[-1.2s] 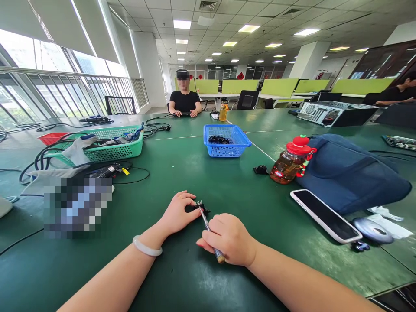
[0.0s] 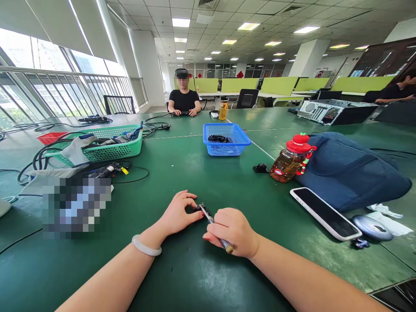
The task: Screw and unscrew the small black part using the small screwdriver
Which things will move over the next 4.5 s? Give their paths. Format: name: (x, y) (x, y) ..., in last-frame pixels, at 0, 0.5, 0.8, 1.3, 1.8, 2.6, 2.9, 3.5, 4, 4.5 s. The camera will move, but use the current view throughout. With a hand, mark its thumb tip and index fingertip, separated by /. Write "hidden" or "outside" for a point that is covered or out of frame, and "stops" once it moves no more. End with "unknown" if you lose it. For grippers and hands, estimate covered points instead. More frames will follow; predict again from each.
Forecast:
small screwdriver: (215, 229) (211, 230) (225, 214) (221, 190) (218, 195) stops
flat black plastic piece: hidden hidden hidden outside outside outside outside (129, 220) (128, 222) (142, 204)
left hand: (203, 214)/(197, 213) (202, 214)/(196, 213) (204, 218)/(197, 214) (200, 215)/(198, 206) (200, 222)/(201, 200) stops
right hand: (203, 234)/(212, 235) (199, 233)/(212, 234) (215, 214)/(217, 221) (214, 201)/(214, 193) (218, 202)/(213, 199) unknown

